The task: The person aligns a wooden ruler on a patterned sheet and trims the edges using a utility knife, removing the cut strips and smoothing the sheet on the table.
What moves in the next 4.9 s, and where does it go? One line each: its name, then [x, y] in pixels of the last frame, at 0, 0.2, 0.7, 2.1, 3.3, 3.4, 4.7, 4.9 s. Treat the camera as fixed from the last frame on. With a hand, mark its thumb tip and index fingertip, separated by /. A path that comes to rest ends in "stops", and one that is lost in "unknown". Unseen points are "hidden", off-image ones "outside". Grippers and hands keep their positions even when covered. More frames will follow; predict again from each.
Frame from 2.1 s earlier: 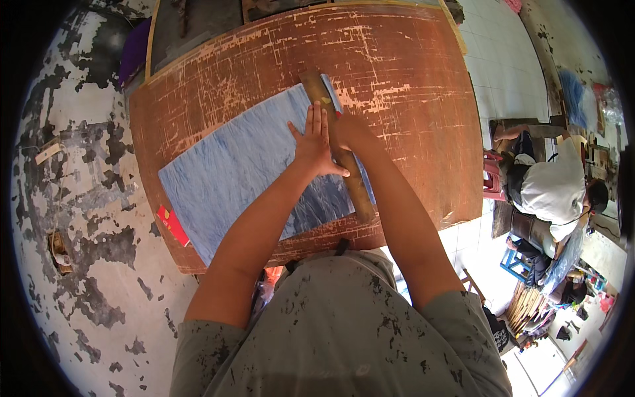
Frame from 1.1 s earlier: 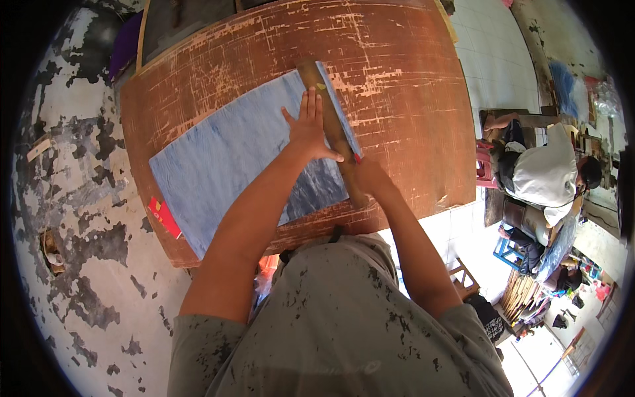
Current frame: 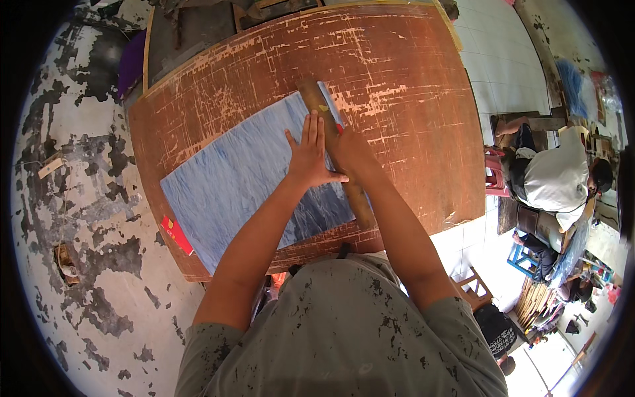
wooden ruler: [337, 152] [337, 152] [338, 152] hidden [317, 154] [317, 154] [395, 140] [393, 140]
red utility knife: [340, 129] [337, 126] [355, 160] [377, 169] [404, 213] [403, 212] [422, 200] [421, 200]
narrow blue plastic strip: hidden hidden [343, 129] [351, 135] [437, 142] stops
right hand: [336, 145]/[338, 135] [334, 142]/[338, 135] [347, 179]/[355, 173] [369, 182]/[383, 173] [395, 217]/[400, 214] [394, 215]/[399, 212] [410, 208]/[415, 200] [408, 208]/[414, 194]

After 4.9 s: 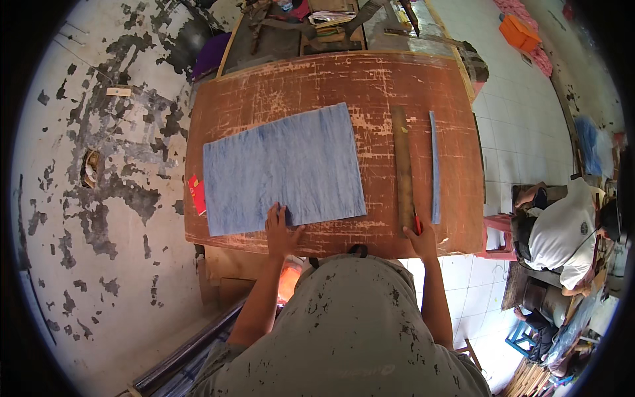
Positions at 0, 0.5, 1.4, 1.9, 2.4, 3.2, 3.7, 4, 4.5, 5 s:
blue patterned plastic sheet stack: [283, 170] [281, 170] [282, 171] [281, 171] [284, 172] [286, 184] [259, 187] [269, 156] [312, 162] [309, 154]
wooden ruler: [404, 171] [408, 167] [405, 168] [405, 167] [411, 169] [390, 200] [393, 208] [390, 207] [389, 229] [396, 189]
red utility knife: [418, 225] [416, 223] [416, 222] [415, 222] [423, 224] [399, 249] [400, 266] [390, 269] [381, 288] [411, 220]
left hand: [302, 226]/[283, 207] [294, 227]/[276, 206] [291, 227]/[277, 207] [291, 227]/[276, 208] [231, 204]/[217, 199] [217, 215]/[210, 212] [187, 165]/[181, 160] [216, 106]/[212, 96] [341, 130]/[341, 113] [359, 236]/[371, 217]
right hand: [404, 229]/[413, 220] [403, 227]/[420, 218] [402, 226]/[419, 217] [403, 226]/[418, 219] [410, 227]/[422, 222] [384, 252]/[388, 250] [385, 263]/[390, 265] [378, 268]/[386, 275] [372, 280]/[379, 284] [409, 218]/[418, 217]

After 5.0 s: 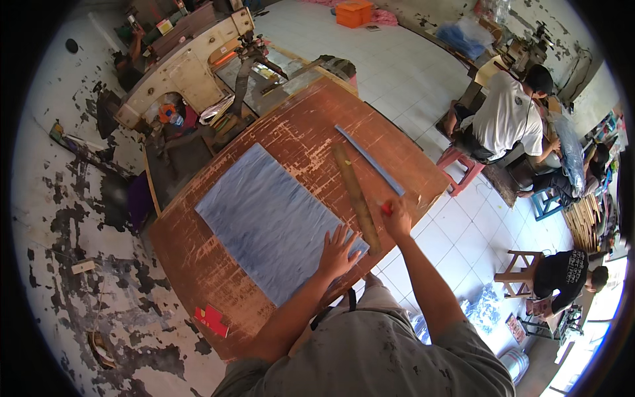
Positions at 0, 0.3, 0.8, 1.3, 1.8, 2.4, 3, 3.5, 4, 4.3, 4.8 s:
blue patterned plastic sheet stack: [277, 222] [274, 232] [269, 230] [268, 236] [268, 237] [270, 237] [268, 241] [268, 239] [274, 234] [274, 235] [270, 245]
wooden ruler: [356, 197] [356, 197] [356, 197] [356, 197] [356, 197] [357, 196] [362, 193] [365, 188] [372, 192] [368, 196] [317, 210]
red utility knife: [386, 209] [392, 185] [425, 265] [431, 296] [425, 259] [375, 235] [379, 234] [385, 226] [387, 226] [387, 230] [350, 239]
narrow blue plastic strip: [370, 160] [368, 154] [415, 220] [437, 263] hidden hidden [396, 260] stops
left hand: [360, 253]/[357, 232] [352, 275]/[351, 260] [311, 303]/[290, 287] [276, 304]/[253, 292] [255, 295]/[233, 283] [227, 296]/[224, 302] [211, 289]/[222, 290] [215, 295]/[225, 294] [235, 292]/[228, 296] [229, 292]/[230, 298] [224, 303]/[228, 308]
right hand: [384, 210]/[389, 203] [390, 190]/[398, 183] [420, 267]/[426, 263] [427, 292]/[432, 293] [419, 254]/[425, 254] [371, 238]/[383, 225] [374, 237]/[388, 225] [377, 234]/[392, 221] [380, 235]/[388, 220] [382, 236]/[383, 230] [345, 245]/[349, 239]

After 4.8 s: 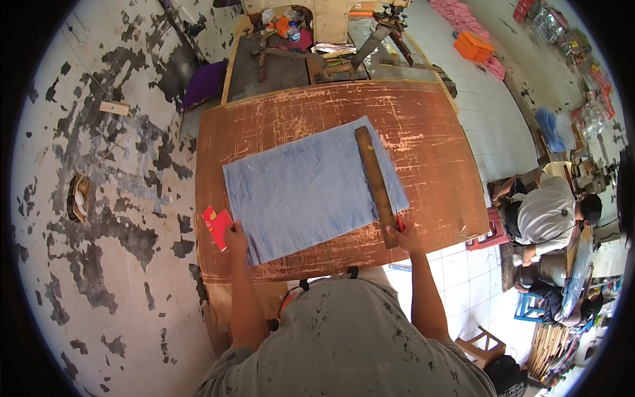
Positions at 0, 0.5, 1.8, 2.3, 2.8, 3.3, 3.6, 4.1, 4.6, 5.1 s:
blue patterned plastic sheet stack: [314, 191] [309, 195] [307, 195] [314, 198] [311, 193] [307, 123] [320, 171] [320, 203] stops
wooden ruler: [377, 185] [422, 183] stops
red utility knife: [401, 223] [433, 220] [436, 212] stops
left hand: [237, 219]/[236, 226] [234, 227]/[231, 234] [281, 210]/[262, 196] [286, 215]/[267, 198] [199, 201]/[198, 204] [184, 156]/[181, 154] [209, 203]/[211, 191] [235, 247]/[240, 237] [286, 233]/[278, 217] [302, 226]/[286, 206]
right hand: [387, 227]/[391, 224] [420, 220]/[425, 223] [370, 141]/[378, 152] [376, 149]/[379, 161] [401, 170]/[401, 174] [416, 133]/[416, 116] [413, 174]/[411, 160] [410, 211]/[401, 192] [374, 205]/[386, 186] [368, 193]/[382, 174]

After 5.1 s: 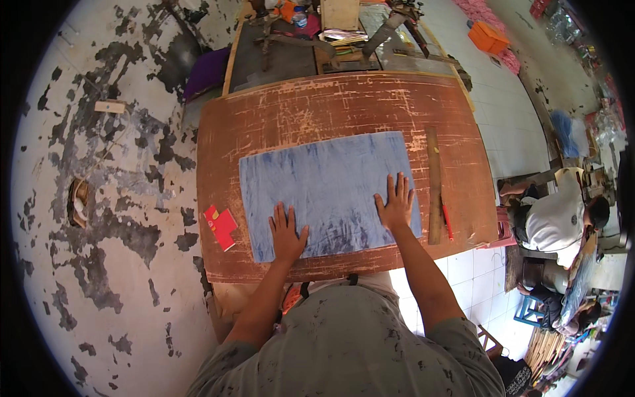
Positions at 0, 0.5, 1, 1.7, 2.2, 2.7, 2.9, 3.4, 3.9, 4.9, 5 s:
wooden ruler: [435, 185] [435, 185] [435, 185] [435, 185] [435, 185] [435, 185] [435, 185] [432, 180] [431, 186] [395, 195] [394, 198]
red utility knife: [446, 219] [446, 219] [446, 219] [446, 219] [446, 219] [444, 214] [449, 211] [430, 225] [436, 225] [414, 251] [412, 255]

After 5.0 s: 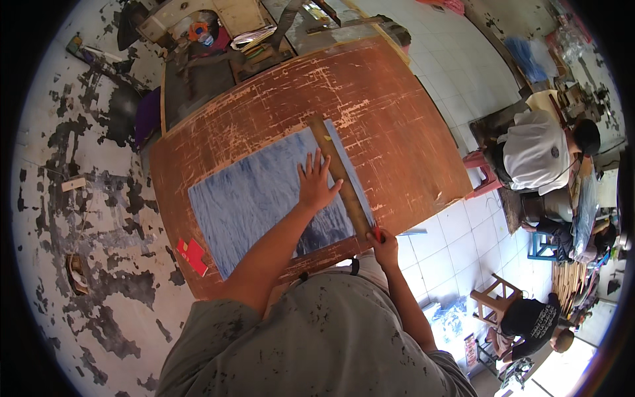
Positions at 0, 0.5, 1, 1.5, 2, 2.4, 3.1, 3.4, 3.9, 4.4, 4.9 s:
red utility knife: [377, 232] [380, 231] [380, 229] [379, 229] [379, 230] [389, 217] [332, 126] [332, 125] [344, 152] [354, 175] [370, 213]
right hand: [370, 233]/[375, 230] [369, 232]/[370, 233] [369, 232]/[371, 233] [368, 232]/[370, 234] [369, 231]/[373, 232] [382, 223]/[384, 224] [332, 141]/[337, 136] [328, 138]/[338, 134] [338, 167]/[344, 158] [350, 193]/[356, 185] [369, 223]/[374, 221]

